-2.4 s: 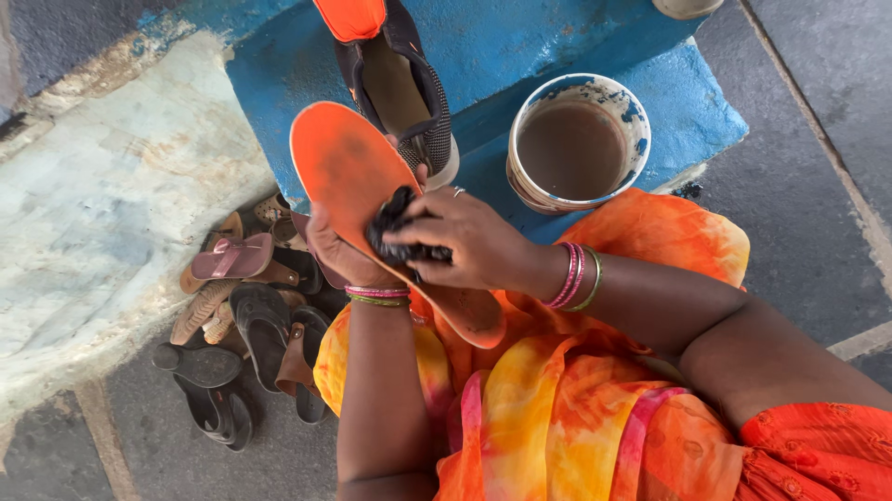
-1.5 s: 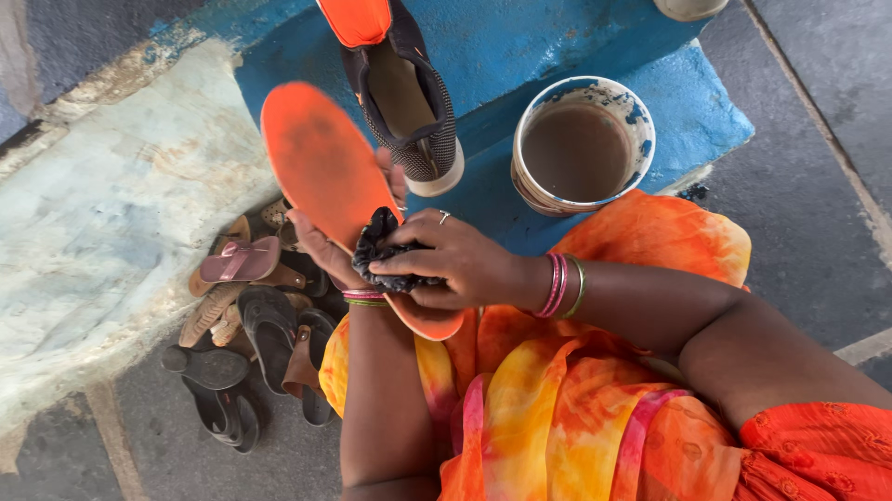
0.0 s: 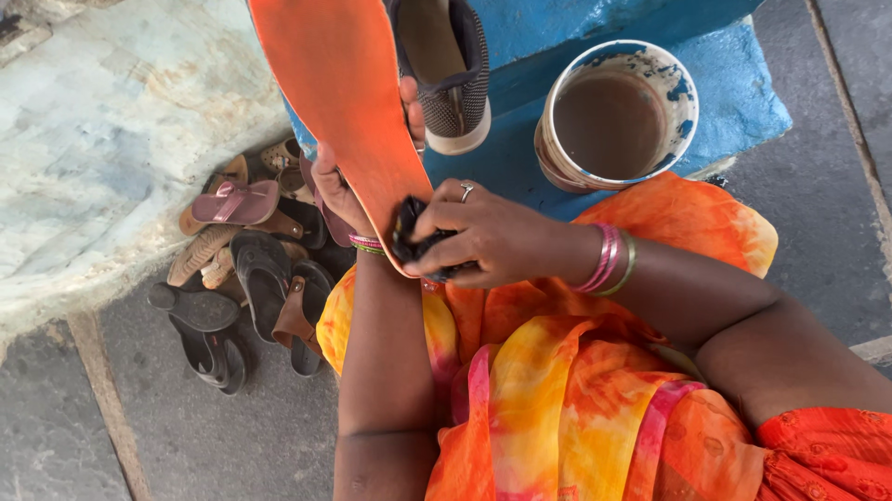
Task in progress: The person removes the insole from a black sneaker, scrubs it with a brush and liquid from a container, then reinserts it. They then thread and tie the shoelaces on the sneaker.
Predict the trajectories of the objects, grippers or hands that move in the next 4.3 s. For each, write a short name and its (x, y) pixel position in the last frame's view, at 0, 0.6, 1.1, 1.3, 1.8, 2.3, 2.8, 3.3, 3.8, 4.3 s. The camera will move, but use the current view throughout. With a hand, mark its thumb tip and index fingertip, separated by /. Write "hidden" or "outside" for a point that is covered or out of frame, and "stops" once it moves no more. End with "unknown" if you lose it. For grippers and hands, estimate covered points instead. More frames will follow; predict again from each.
orange insole: (355, 118) (357, 115) (352, 114) (351, 114) (337, 114) (331, 112) (338, 114) (309, 112) (307, 114) (294, 114)
dark cleaning cloth: (418, 237) (429, 199) (430, 196) (429, 195) (427, 205) (428, 199) (430, 192) (426, 184) (444, 199) (434, 199)
left hand: (323, 140)/(357, 75) (327, 145)/(359, 75) (326, 146)/(348, 77) (326, 146)/(346, 79) (314, 145)/(337, 75) (315, 146)/(340, 77) (318, 145)/(343, 74) (319, 158)/(333, 87) (304, 157)/(330, 84) (306, 167)/(309, 88)
right hand: (448, 280)/(413, 273) (444, 248)/(409, 242) (448, 252)/(423, 248) (448, 248)/(416, 241) (449, 257)/(420, 255) (453, 252)/(438, 251) (453, 245)/(435, 245) (432, 231)/(428, 226) (451, 243)/(442, 230) (442, 231)/(440, 217)

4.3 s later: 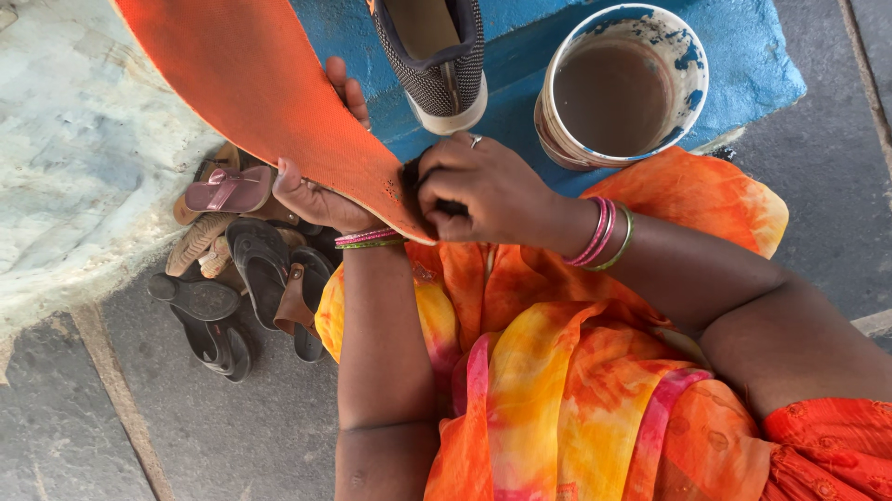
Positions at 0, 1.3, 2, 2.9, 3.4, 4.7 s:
orange insole: (276, 100) (357, 94) (336, 110) (452, 253) (455, 236) (299, 126)
dark cleaning cloth: (425, 188) (408, 157) (504, 114) (421, 159) (459, 93) (402, 189)
left hand: (290, 156)/(291, 72) (342, 137)/(372, 84) (350, 145)/(350, 83) (360, 160)/(390, 78) (424, 148)/(446, 128) (343, 177)/(299, 112)
right hand: (435, 221)/(432, 207) (409, 239)/(399, 152) (515, 95)/(485, 74) (416, 247)/(398, 187) (455, 157)/(451, 94) (427, 252)/(414, 191)

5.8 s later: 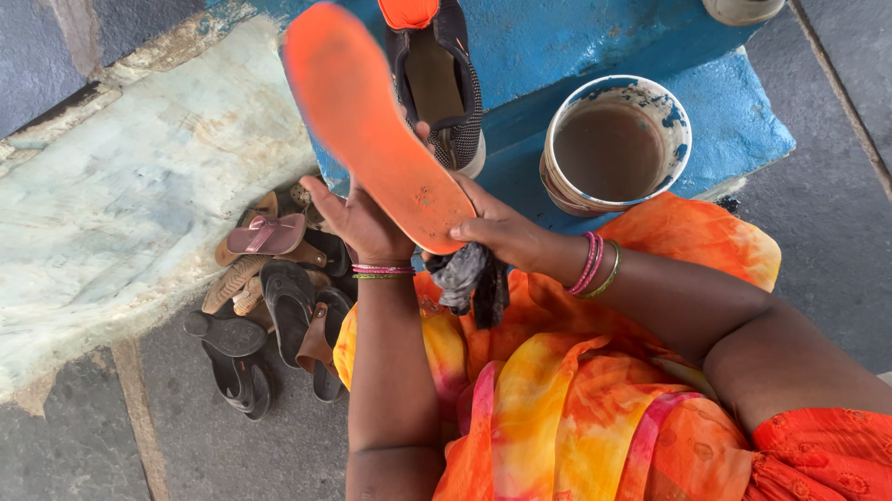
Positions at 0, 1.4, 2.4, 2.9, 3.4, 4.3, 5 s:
orange insole: (379, 136) (466, 164) (474, 149) (448, 121) (433, 115) (428, 96) (423, 98)
dark cleaning cloth: (470, 281) hidden (527, 221) stops
black sneaker with orange tongue lining: (435, 77) (435, 77) (407, 69) (414, 78) (405, 78) (416, 77) (418, 81)
left hand: (301, 184)/(365, 115) (396, 179)/(435, 130) (460, 183)/(452, 163) (479, 187)/(468, 177) (444, 164)/(432, 160) (454, 184)/(444, 140) (434, 147)/(436, 153)
right hand: (456, 231)/(425, 174) (475, 217)/(493, 131) (485, 153)/(495, 133) (476, 120)/(474, 117) (467, 175)/(458, 150) (455, 150)/(460, 146) (460, 173)/(461, 160)

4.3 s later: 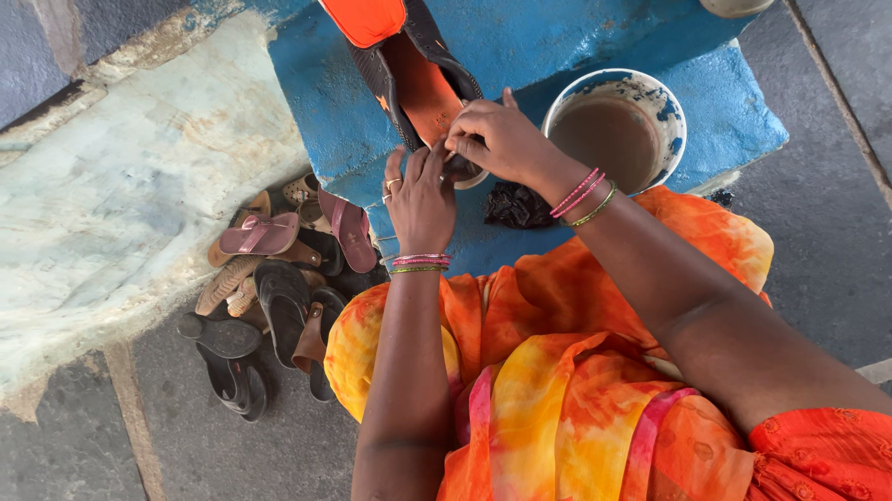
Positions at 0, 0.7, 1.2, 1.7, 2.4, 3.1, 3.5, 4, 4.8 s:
orange insole: (422, 95) (437, 96) (406, 88) hidden hidden (439, 129) stops
black sneaker with orange tongue lining: (411, 77) (404, 80) (398, 85) (406, 84) (419, 74) (413, 128) (431, 132) (434, 129) (435, 115)
left hand: (448, 182)/(438, 138) (428, 145)/(430, 151) (429, 138)/(433, 92) (428, 124)/(420, 88) (426, 83)/(410, 55) (361, 119)/(337, 89) (400, 130)/(407, 144) (390, 131)/(386, 96) (383, 145)/(401, 92)
right hand: (449, 148)/(455, 144) (455, 172)/(456, 158) (466, 176)/(453, 160) (463, 189)/(461, 176) (458, 175)/(444, 154) (467, 154)/(443, 108) (491, 128)/(469, 92) (490, 120)/(467, 86) (474, 139)/(462, 150)

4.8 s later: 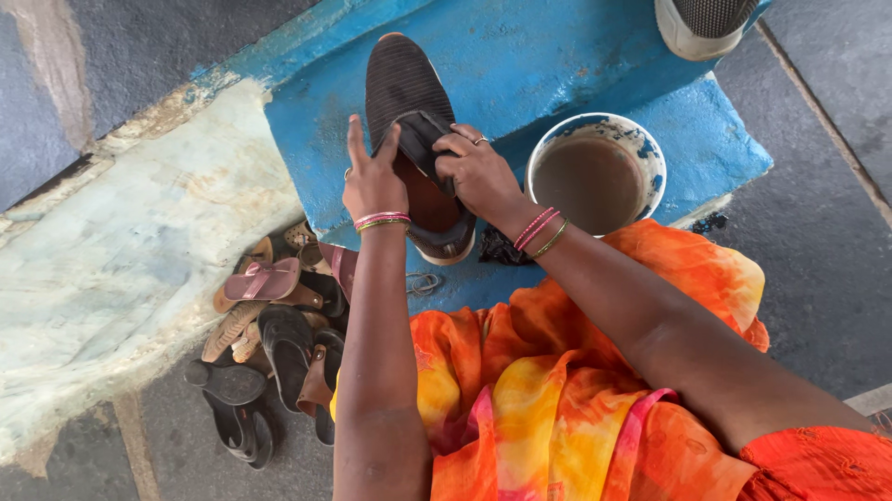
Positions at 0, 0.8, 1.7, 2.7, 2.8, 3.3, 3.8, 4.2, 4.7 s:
dark cleaning cloth: (505, 246) (505, 246) (505, 246) (503, 212) (483, 258) (518, 256) (572, 146) (545, 254) (501, 197)
black sneaker with orange tongue lining: (418, 146) (418, 161) (407, 172) (410, 143) stops
gray shoelace: (424, 284) (424, 284) (410, 272) (406, 255) (409, 253) (454, 222) (477, 139) (406, 239) (451, 251)
left hand: (377, 176)/(391, 129) (416, 188)/(405, 133) (399, 285)/(396, 267) (401, 197)/(379, 211) (397, 193)/(379, 202) (462, 194)/(454, 172) (356, 219)/(371, 218) (191, 246)/(208, 240) (402, 175)/(408, 180)
right hand: (458, 167)/(448, 177) (428, 186)/(443, 120) (430, 232)/(408, 146) (491, 254)/(493, 251) (478, 244)/(485, 244) (463, 234)/(449, 221) (602, 70)/(595, 89) (503, 236)/(514, 237) (529, 186)/(516, 175)

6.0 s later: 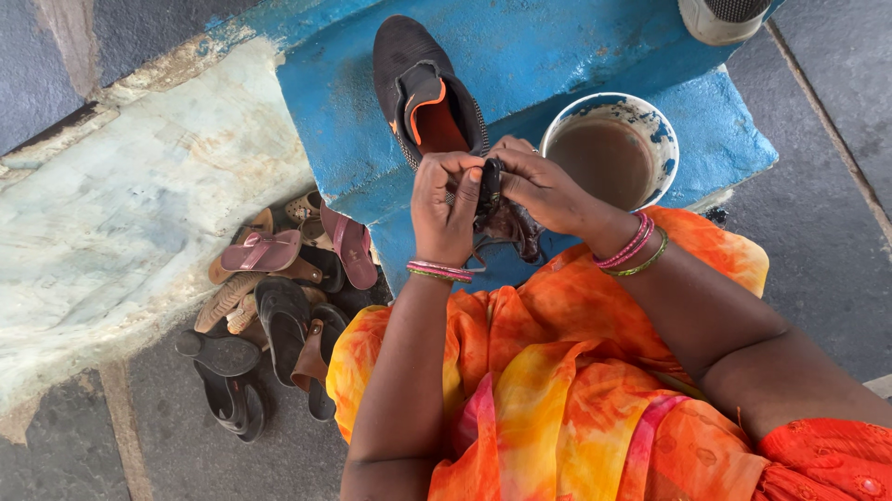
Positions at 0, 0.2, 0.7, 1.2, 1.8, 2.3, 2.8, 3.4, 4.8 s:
dark cleaning cloth: (507, 216) (502, 217) (552, 188) (527, 213) (529, 217) (524, 216) (534, 204) (524, 217) (525, 217)
gray shoelace: (477, 250) (476, 230) (452, 166) (492, 177) (468, 175) (482, 267) (444, 165) (493, 197) (444, 182)
left hand: (478, 170)/(474, 167) (457, 164)/(463, 161) (244, 197)/(238, 201) (510, 178)/(487, 189) (407, 161)/(420, 180) (419, 167)/(420, 167) (343, 180)/(360, 183) (511, 196)/(489, 195) (320, 168)/(355, 184)
right hand: (493, 179)/(486, 180) (501, 179)/(478, 175) (538, 140)/(538, 162) (519, 167)/(512, 191) (518, 166)/(516, 188) (515, 171)/(505, 191) (525, 156)/(519, 176) (513, 173)/(499, 191) (512, 171)/(510, 185)

